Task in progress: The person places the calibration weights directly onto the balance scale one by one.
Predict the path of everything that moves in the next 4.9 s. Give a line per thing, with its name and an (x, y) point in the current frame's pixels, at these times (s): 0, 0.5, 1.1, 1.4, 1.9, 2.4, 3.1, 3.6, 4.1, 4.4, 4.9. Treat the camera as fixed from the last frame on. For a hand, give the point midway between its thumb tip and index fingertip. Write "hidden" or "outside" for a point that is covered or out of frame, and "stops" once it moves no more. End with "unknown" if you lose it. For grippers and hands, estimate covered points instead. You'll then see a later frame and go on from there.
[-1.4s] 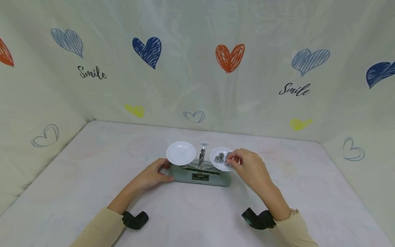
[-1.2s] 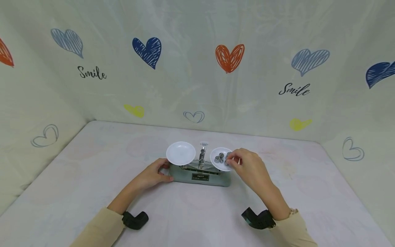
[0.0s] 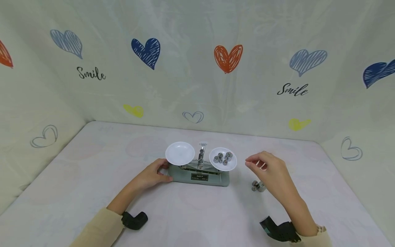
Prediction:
large steel calibration weight: (261, 187) (261, 187) (261, 187) (261, 187) (262, 187) (262, 187) (254, 176) (227, 169) (203, 161) (193, 158) (181, 153)
right hand: (246, 165) (258, 174) (264, 183) (263, 185) (263, 186) (264, 186) (256, 177) (228, 168) (201, 161) (190, 156) (178, 151)

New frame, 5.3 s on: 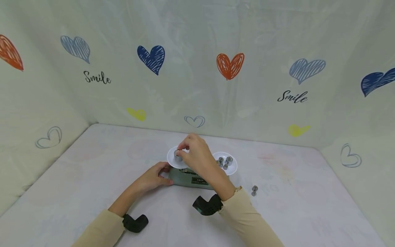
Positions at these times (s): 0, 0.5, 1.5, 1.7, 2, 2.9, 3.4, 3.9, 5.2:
medium steel calibration weight: (255, 189) (255, 189) (255, 189) (255, 189) (255, 189) (255, 189) (255, 188) (254, 188) (244, 173)
right hand: (175, 154) (175, 153) (182, 147) (201, 148) (232, 158) (256, 185) (256, 189) (256, 189) (245, 174)

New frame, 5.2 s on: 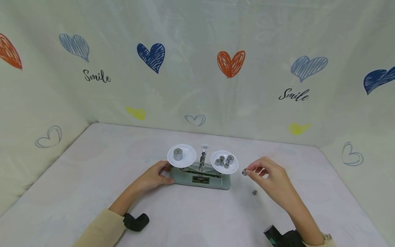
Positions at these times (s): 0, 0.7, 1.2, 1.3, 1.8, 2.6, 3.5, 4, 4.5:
medium steel calibration weight: (245, 172) (204, 163) (187, 160) (185, 160) (182, 160) stops
right hand: (246, 174) (204, 164) (185, 161) (182, 161) (179, 160) (177, 162) (236, 170) (257, 188) (257, 194)

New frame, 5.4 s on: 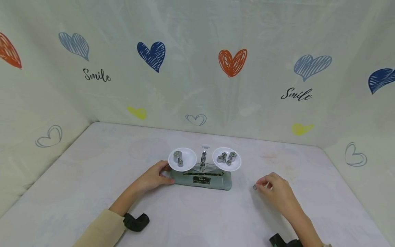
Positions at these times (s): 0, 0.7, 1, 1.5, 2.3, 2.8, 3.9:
tiny steel calibration weight: (255, 187) (246, 165) (239, 162) (235, 163) stops
right hand: (257, 188) (247, 167) (240, 163) (236, 164) stops

